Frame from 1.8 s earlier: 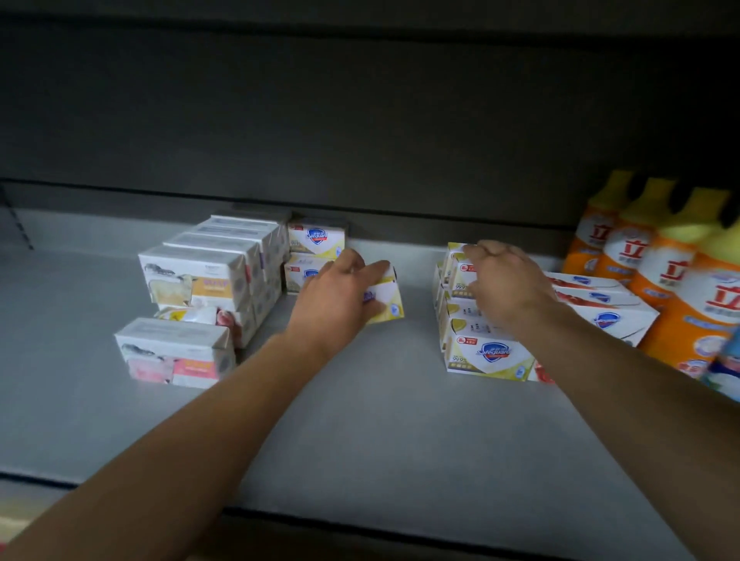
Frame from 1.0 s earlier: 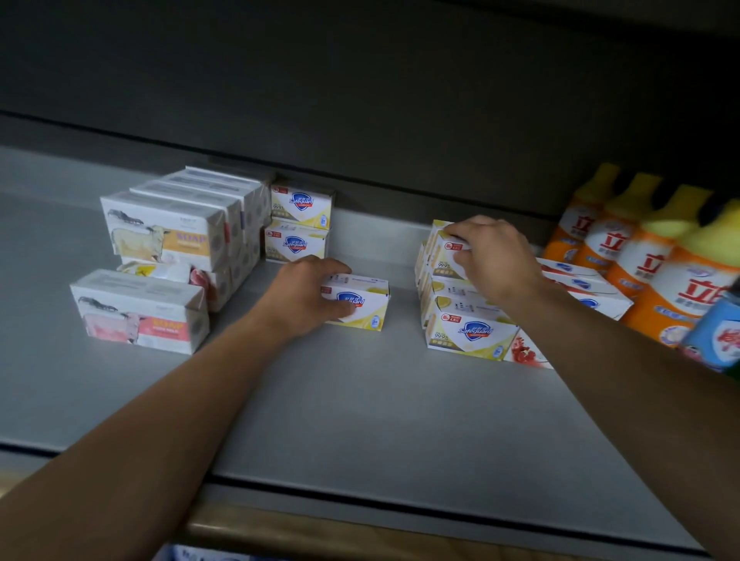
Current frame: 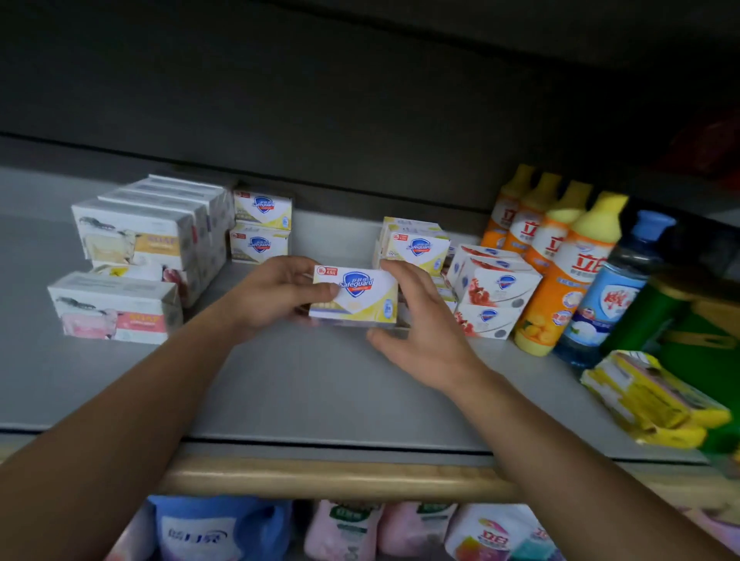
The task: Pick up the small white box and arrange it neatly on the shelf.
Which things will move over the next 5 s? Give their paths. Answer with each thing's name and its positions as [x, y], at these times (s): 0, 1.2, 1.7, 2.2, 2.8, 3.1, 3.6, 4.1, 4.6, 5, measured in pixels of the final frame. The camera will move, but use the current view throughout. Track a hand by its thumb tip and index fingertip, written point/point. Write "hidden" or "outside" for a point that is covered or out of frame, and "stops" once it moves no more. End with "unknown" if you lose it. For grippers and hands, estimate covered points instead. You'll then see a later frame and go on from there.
white and yellow Safeguard soap box: [354, 294] [384, 339] [373, 353] [389, 357] [384, 358] [398, 322] [413, 309] stops
left hand: [338, 293]/[336, 288] [355, 341]/[360, 324] [350, 349]/[358, 337] [366, 355]/[361, 336] [342, 327]/[337, 322] [328, 330]/[318, 305] [324, 332]/[318, 306] [326, 330]/[319, 304] [315, 304]/[305, 281] [290, 259]/[272, 235]
right hand: [370, 332]/[380, 264] [412, 364]/[415, 320] [391, 383]/[401, 338] [399, 363]/[415, 333] [384, 357]/[385, 315] [398, 319]/[393, 284] [418, 254]/[415, 226] [400, 270]/[407, 250] [389, 317]/[403, 293] [391, 306]/[401, 288]

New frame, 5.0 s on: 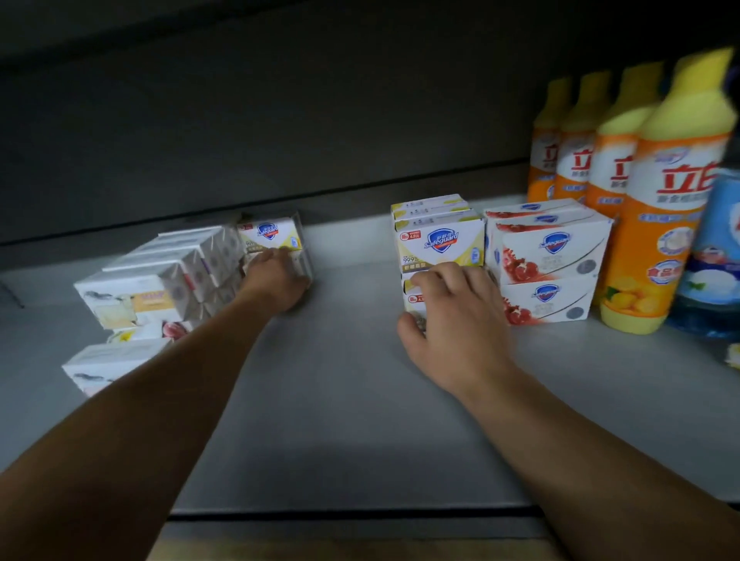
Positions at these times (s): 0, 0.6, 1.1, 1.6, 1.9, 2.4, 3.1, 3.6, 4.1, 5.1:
white and yellow Safeguard soap box: [284, 268] [313, 297] [350, 330] [367, 292] [365, 318] [359, 304] [360, 310] [421, 256] [425, 255] [427, 241]
left hand: [304, 279]/[285, 259] [312, 303]/[308, 278] [336, 317]/[336, 300] [331, 315]/[334, 276] [316, 287]/[338, 330] [324, 295]/[338, 281] [338, 331]/[331, 275] [369, 346]/[358, 320] [373, 349]/[363, 321] [374, 347]/[363, 316]
right hand: [408, 309]/[421, 282] [410, 314]/[420, 280] [389, 347]/[363, 271] [389, 299]/[397, 278] [404, 281]/[413, 331] [382, 304]/[382, 263] [374, 334]/[381, 280] [428, 259]/[430, 213] [436, 255]/[421, 224] [445, 248]/[421, 210]

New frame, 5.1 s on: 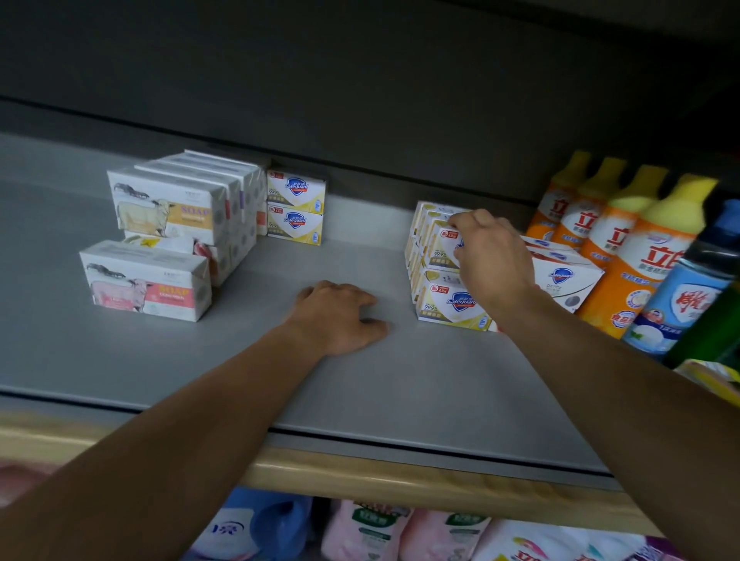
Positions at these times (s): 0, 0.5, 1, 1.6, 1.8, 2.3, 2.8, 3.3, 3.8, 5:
white and yellow Safeguard soap box: [296, 190] [296, 190] [296, 190] [305, 185] [308, 190] [373, 233] [385, 282] [429, 257] [420, 251] [482, 248]
left hand: [387, 321]/[376, 293] [388, 321]/[375, 292] [372, 294]/[365, 277] [332, 206]/[321, 174] [326, 207]/[323, 179] [380, 230]/[369, 192] [393, 280]/[392, 258] [397, 238]/[397, 265] [369, 211]/[386, 228] [382, 295]/[364, 264]
right hand: [465, 256]/[456, 218] [439, 254]/[455, 217] [436, 268]/[463, 231] [436, 268]/[462, 233] [433, 268]/[460, 233] [434, 268]/[460, 231] [393, 310]/[392, 230] [459, 237]/[437, 285] [431, 268]/[429, 230] [476, 254]/[478, 222]

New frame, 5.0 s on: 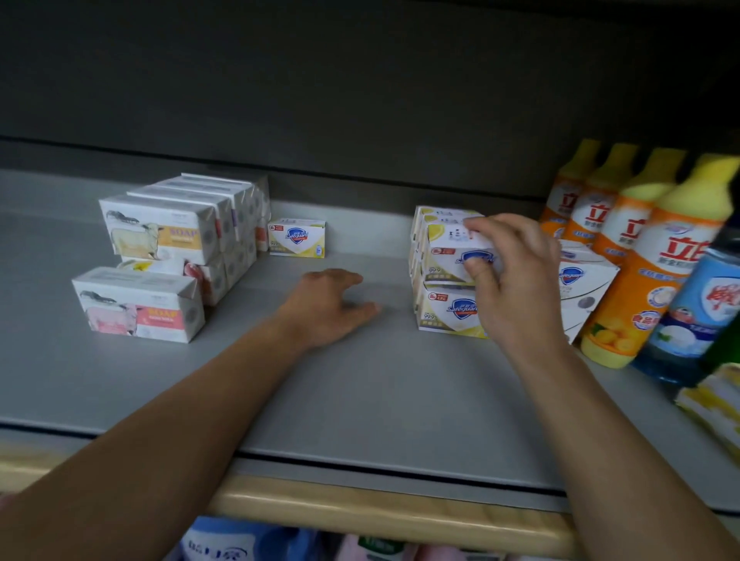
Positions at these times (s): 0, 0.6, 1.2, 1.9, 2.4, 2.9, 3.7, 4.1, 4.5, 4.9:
white and yellow Safeguard soap box: [466, 251] [464, 259] [460, 261] [486, 255] [486, 255] [486, 255] [486, 255] hidden hidden hidden
white and yellow Safeguard soap box: [296, 237] [296, 237] [296, 237] [298, 236] [358, 258] [381, 269] [410, 260] [405, 239] [415, 236] [418, 249]
left hand: [377, 305]/[360, 274] [379, 321]/[362, 295] [380, 320]/[362, 293] [318, 249]/[304, 222] [366, 250]/[352, 230] [379, 254]/[383, 253] [375, 225]/[384, 257] [365, 216]/[392, 242] [376, 242]/[384, 209] [385, 251]/[384, 224]
right hand: [470, 257]/[471, 223] [467, 278]/[462, 240] [454, 265]/[459, 238] [440, 257]/[452, 241] [439, 261]/[452, 243] [409, 286]/[414, 211] [453, 234]/[427, 284] [416, 277]/[438, 202] [443, 249]/[453, 209] [425, 265]/[429, 223]

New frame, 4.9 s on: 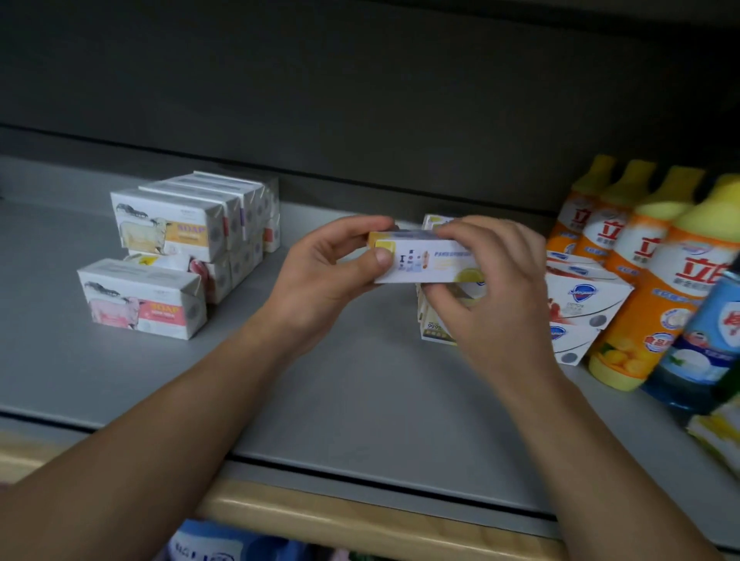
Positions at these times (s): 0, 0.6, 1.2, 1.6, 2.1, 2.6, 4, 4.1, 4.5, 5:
white and yellow Safeguard soap box: [425, 257] [481, 264] [471, 270] [470, 271] [477, 272] [475, 270] [481, 276] stops
white and pink soap box: [141, 298] [141, 298] [141, 298] [141, 298] [141, 298] [141, 298] [237, 333] [263, 344] [255, 337] [262, 331]
left hand: [391, 257]/[392, 229] [393, 330]/[371, 303] [395, 338]/[373, 311] [396, 338]/[374, 306] [394, 338]/[374, 304] [392, 338]/[372, 304] [209, 335]/[207, 310] [231, 336]/[235, 320] [208, 299]/[231, 313] [218, 303]/[235, 329]
right hand: [431, 274]/[437, 231] [484, 274]/[479, 229] [474, 276]/[474, 242] [473, 275]/[475, 241] [472, 272]/[473, 237] [458, 276]/[470, 237] [264, 385]/[305, 291] [270, 387]/[302, 283] [287, 345]/[307, 306] [325, 298]/[299, 325]

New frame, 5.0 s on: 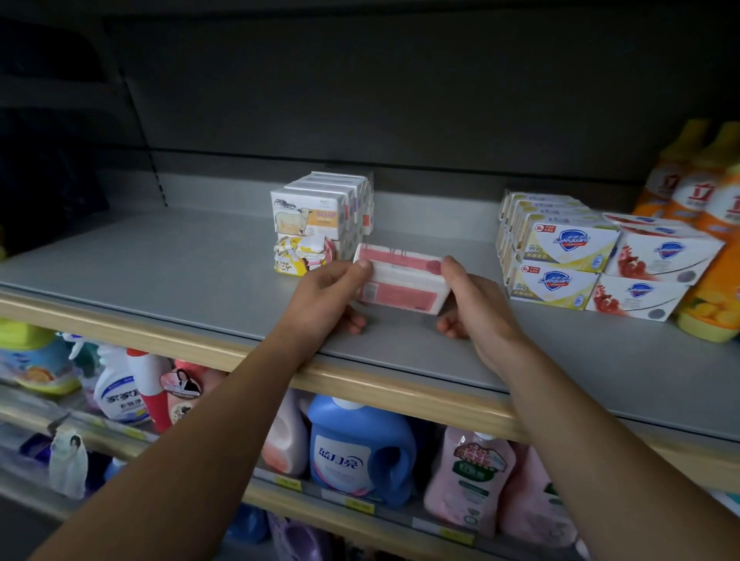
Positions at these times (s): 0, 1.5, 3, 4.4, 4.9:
white and pink soap box: [400, 280] [393, 287] [477, 229] [442, 219] [442, 219]
left hand: [370, 261]/[375, 282] [370, 278]/[369, 264] [473, 231]/[476, 213] [295, 299]/[281, 303] [274, 287]/[266, 271]
right hand: [442, 257]/[420, 279] [421, 297]/[423, 265] [538, 246]/[553, 219] [311, 268]/[318, 246] [314, 271]/[317, 250]

